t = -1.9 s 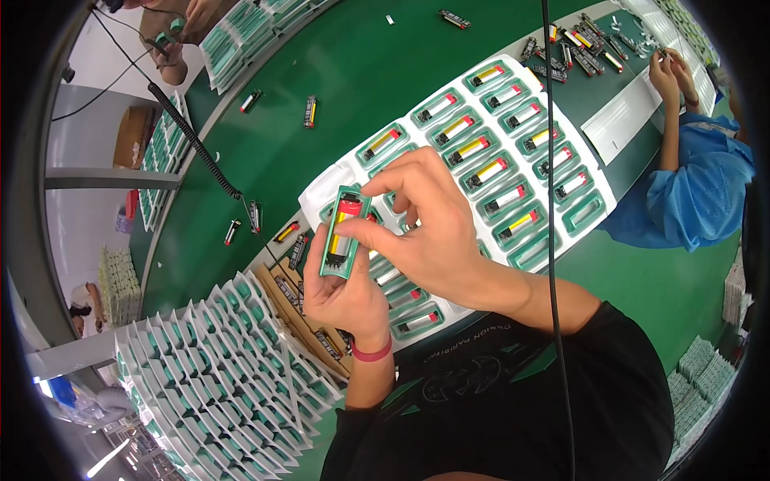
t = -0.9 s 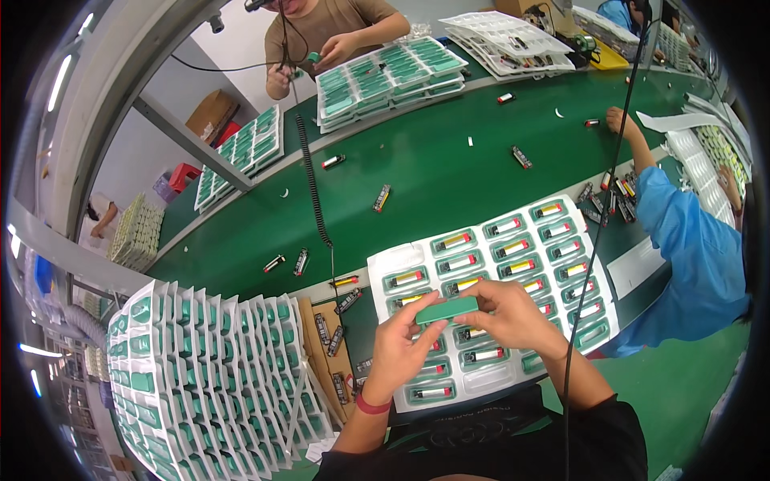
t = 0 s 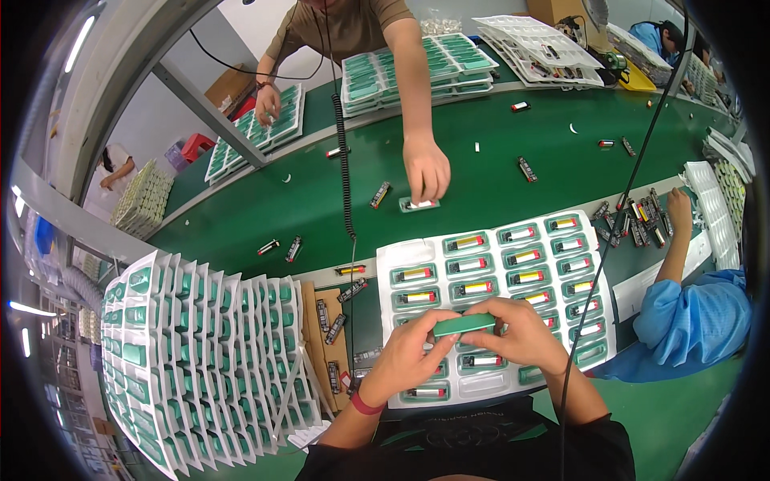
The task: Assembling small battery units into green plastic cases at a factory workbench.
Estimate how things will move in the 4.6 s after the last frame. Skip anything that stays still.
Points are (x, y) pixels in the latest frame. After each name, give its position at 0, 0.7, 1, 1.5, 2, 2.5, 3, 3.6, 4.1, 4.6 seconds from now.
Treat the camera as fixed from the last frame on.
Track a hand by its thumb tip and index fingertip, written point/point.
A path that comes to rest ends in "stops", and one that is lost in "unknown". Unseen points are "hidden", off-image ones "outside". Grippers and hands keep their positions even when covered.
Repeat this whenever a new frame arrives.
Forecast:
green case with battery: (463, 325) (458, 326) (458, 321) (455, 326) (456, 322) (463, 320) (465, 337) (488, 360) (482, 385) (481, 336)
green case with battery: (419, 204) (419, 204) (419, 204) (419, 204) (419, 204) (419, 204) (419, 204) (419, 204) (354, 245) (332, 252)
left hand: (455, 336)/(457, 320) (444, 334)/(450, 316) (441, 329)/(452, 309) (447, 337)/(449, 317) (442, 331)/(448, 312) (448, 341)/(449, 303) (444, 359)/(443, 317) (397, 347)/(401, 315) (347, 256)/(343, 239) (471, 358)/(474, 309)
right hand: (467, 338)/(469, 318) (463, 336)/(466, 318) (465, 326)/(464, 313) (461, 339)/(464, 322) (465, 331)/(465, 314) (474, 323)/(475, 305) (495, 355)/(489, 321) (508, 373)/(509, 347) (502, 396)/(501, 375) (509, 330)/(488, 329)

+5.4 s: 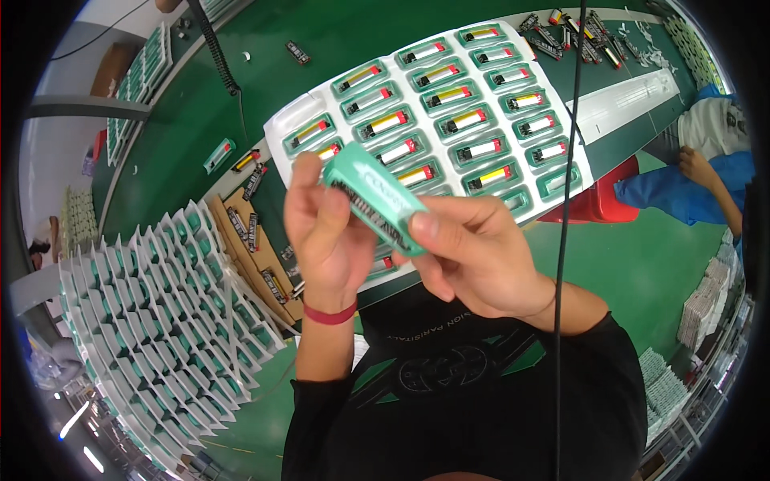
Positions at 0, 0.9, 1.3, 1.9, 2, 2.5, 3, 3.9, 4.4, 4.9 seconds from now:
green case with battery: (375, 200) (393, 154) (459, 160) (433, 243) stops
green case with battery: (219, 155) (219, 155) (216, 151) (212, 145) (227, 137) (239, 177) (367, 214) (389, 241) (291, 127) (296, 111)
left hand: (331, 195)/(327, 162) (374, 174)/(364, 147) (244, 151)/(236, 129) (221, 157)/(204, 157) (242, 146)/(220, 143) (248, 189)/(226, 168) (363, 236)/(359, 194) (385, 265)/(373, 224) (279, 137)/(279, 128) (262, 114)/(257, 105)
right hand: (417, 207)/(381, 210) (406, 169)/(400, 145) (461, 174)/(457, 154) (452, 246)/(438, 234) (455, 245)/(441, 233) (445, 245)/(439, 229) (463, 226)/(461, 179) (411, 241)/(400, 214) (423, 188)/(417, 140) (456, 154)/(447, 111)

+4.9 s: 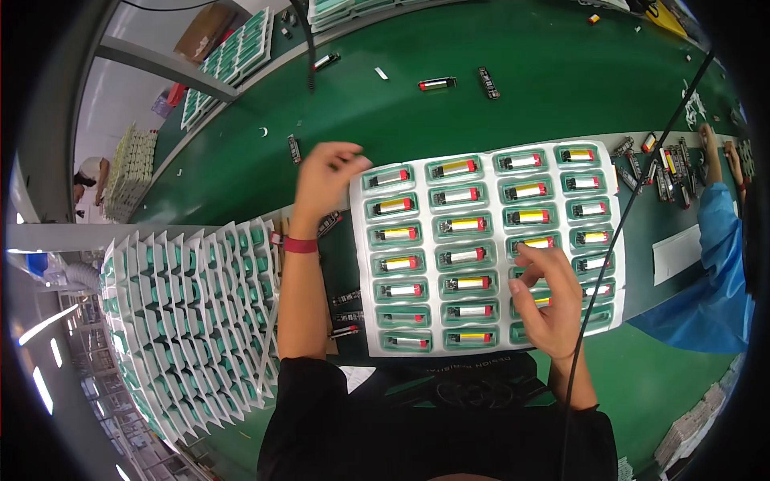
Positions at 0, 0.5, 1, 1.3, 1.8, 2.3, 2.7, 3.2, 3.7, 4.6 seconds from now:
green plastic case: (597, 317) (597, 317) (597, 317) (597, 317) (597, 317) (597, 317) (574, 310) (529, 295) (472, 321) (453, 291)
battery unit with red end: (294, 148) (299, 143) (479, 264) (489, 292) (468, 290) (548, 322) (655, 347) (601, 345) (471, 339) (470, 316)
left hand: (351, 159)/(348, 148) (301, 148)/(293, 128) (451, 268)/(443, 217) (446, 285)/(450, 244) (426, 270)/(418, 254) (511, 286)/(523, 270) (589, 325)/(592, 313) (523, 319)/(546, 283) (456, 340)/(465, 310) (452, 311)/(426, 287)
right hand: (516, 285)/(524, 248) (526, 271)/(534, 234) (469, 289)/(486, 242) (484, 309)/(494, 271) (480, 315)/(489, 276) (535, 340)/(541, 314) (642, 365)/(631, 320) (593, 354)/(619, 334) (497, 350)/(500, 330) (482, 317)/(520, 299)

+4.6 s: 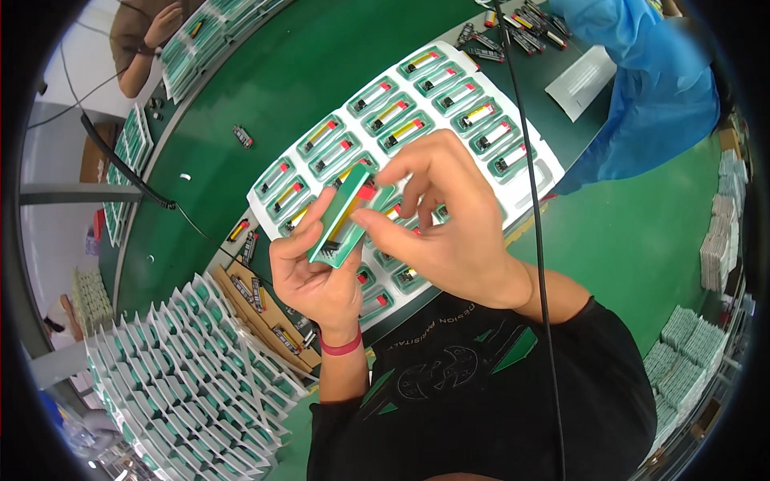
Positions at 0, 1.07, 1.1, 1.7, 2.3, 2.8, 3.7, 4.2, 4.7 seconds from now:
green plastic case: (342, 216) (373, 210) (372, 207) (373, 198) (382, 227) (528, 158) (527, 182) stops
battery unit with red end: (346, 215) hidden hidden hidden (383, 226) (528, 157) (527, 181) stops
battery unit with red end: (243, 136) (243, 136) (243, 136) (243, 136) (243, 136) (243, 136) (224, 169) (336, 212) (349, 222)
left hand: (359, 239)/(312, 225) (358, 222)/(360, 195) (357, 222)/(360, 195) (365, 213)/(360, 189) (346, 254)/(339, 201) (204, 205)/(197, 202) (217, 181)/(195, 147) (337, 234)/(281, 203) (319, 258)/(296, 228)
right hand: (370, 216)/(386, 174) (377, 216)/(379, 198) (377, 216)/(378, 201) (388, 204)/(384, 182) (414, 253)/(388, 198) (554, 168)/(533, 143) (545, 200)/(532, 165) (344, 231)/(329, 182) (353, 240)/(326, 197)

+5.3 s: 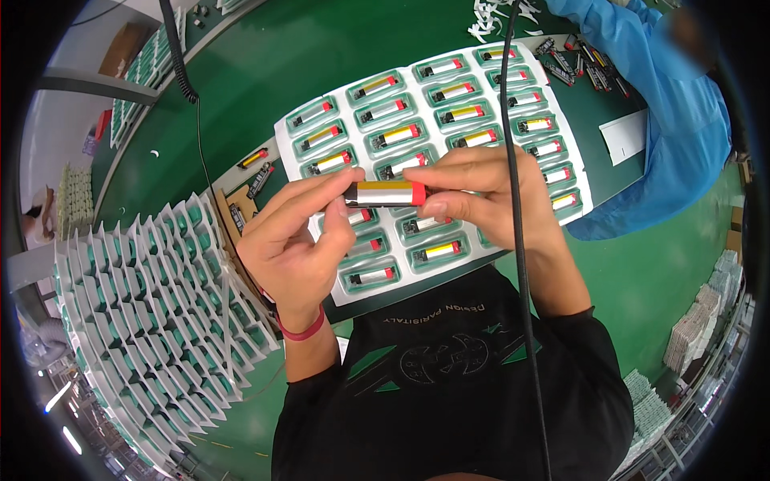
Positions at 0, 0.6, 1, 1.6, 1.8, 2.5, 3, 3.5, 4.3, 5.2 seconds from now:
green plastic case: hidden hidden hidden (448, 225) (434, 226) (423, 205) (413, 193) (407, 185) (419, 186) (475, 204)
battery unit with red end: (385, 194) (443, 185) (548, 137) (469, 239) (443, 230) (425, 204) (404, 192) (391, 185) (402, 187) (471, 220)
left hand: (342, 206)/(345, 168) (407, 197)/(404, 157) (507, 234)/(508, 218) (408, 251)/(415, 193) (410, 252)/(416, 193) (403, 235)/(399, 180) (393, 220)/(375, 169) (384, 211)/(364, 166) (387, 205)/(377, 160) (445, 210)/(452, 187)
right hand: (428, 214)/(412, 173) (476, 200)/(457, 168) (579, 164)/(562, 123) (487, 273)/(503, 213) (459, 259)/(468, 206) (440, 218)/(466, 185) (427, 207)/(456, 183) (420, 197)/(442, 178) (428, 198)/(434, 154) (474, 216)/(479, 196)

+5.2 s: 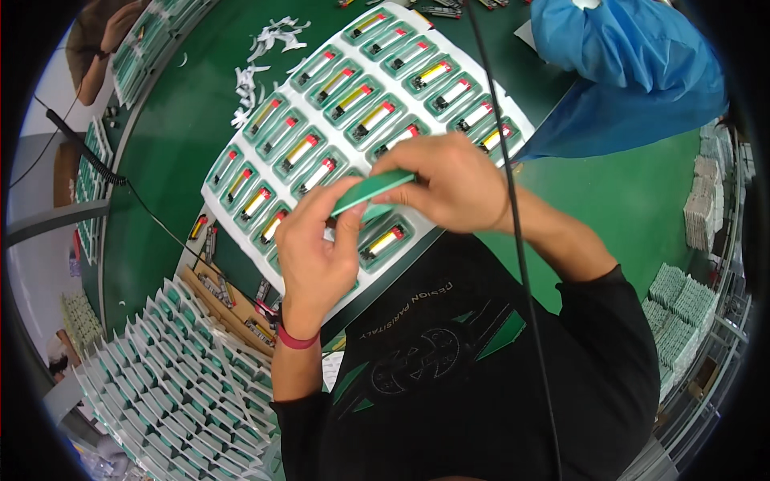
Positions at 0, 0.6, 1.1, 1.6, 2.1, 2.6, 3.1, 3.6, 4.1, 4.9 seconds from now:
white tray of green cases: (361, 144) (361, 144) (356, 147) (355, 139) (358, 134) (345, 139) (355, 146) (361, 137) (371, 146) (362, 140)
green case with battery: (384, 243) (384, 243) (387, 241) (394, 228) (383, 233) (380, 244) (380, 249) (378, 243) (394, 261) (392, 259)
green case with battery: (224, 168) (224, 168) (228, 167) (233, 155) (230, 151) (227, 161) (229, 160) (227, 151) (219, 168) (210, 168)
green plastic case: (498, 138) (498, 138) (486, 148) (502, 145) (506, 146) (514, 149) (510, 150) (506, 150) (534, 167) (531, 160)
green plastic case: (374, 191) (442, 199) (443, 188) (454, 179) (440, 179) (425, 185) (438, 198) (439, 189) (460, 205) (457, 198)
battery unit with red end: (496, 138) (496, 138) (490, 144) (502, 143) (505, 144) (510, 147) (507, 151) (505, 150) (533, 164) (530, 156)
battery unit with red end: (399, 201) (442, 199) (443, 188) (454, 179) (440, 179) (425, 185) (438, 198) (439, 189) (460, 205) (457, 198)
left hand: (356, 207)/(355, 182) (247, 284)/(241, 273) (257, 264)/(261, 260) (257, 240)/(250, 243) (250, 234)/(249, 217) (240, 240)/(234, 220) (249, 245)/(242, 229) (250, 234)/(246, 225) (245, 252)/(243, 240) (236, 256)/(233, 245)
right hand: (386, 200)/(383, 179) (458, 195)/(449, 178) (450, 57)/(459, 33) (454, 30)/(462, 35) (454, 40)/(453, 36) (447, 38)/(443, 34) (453, 52)/(450, 42) (458, 44)/(452, 38) (470, 32)/(463, 23) (462, 19)/(453, 9)

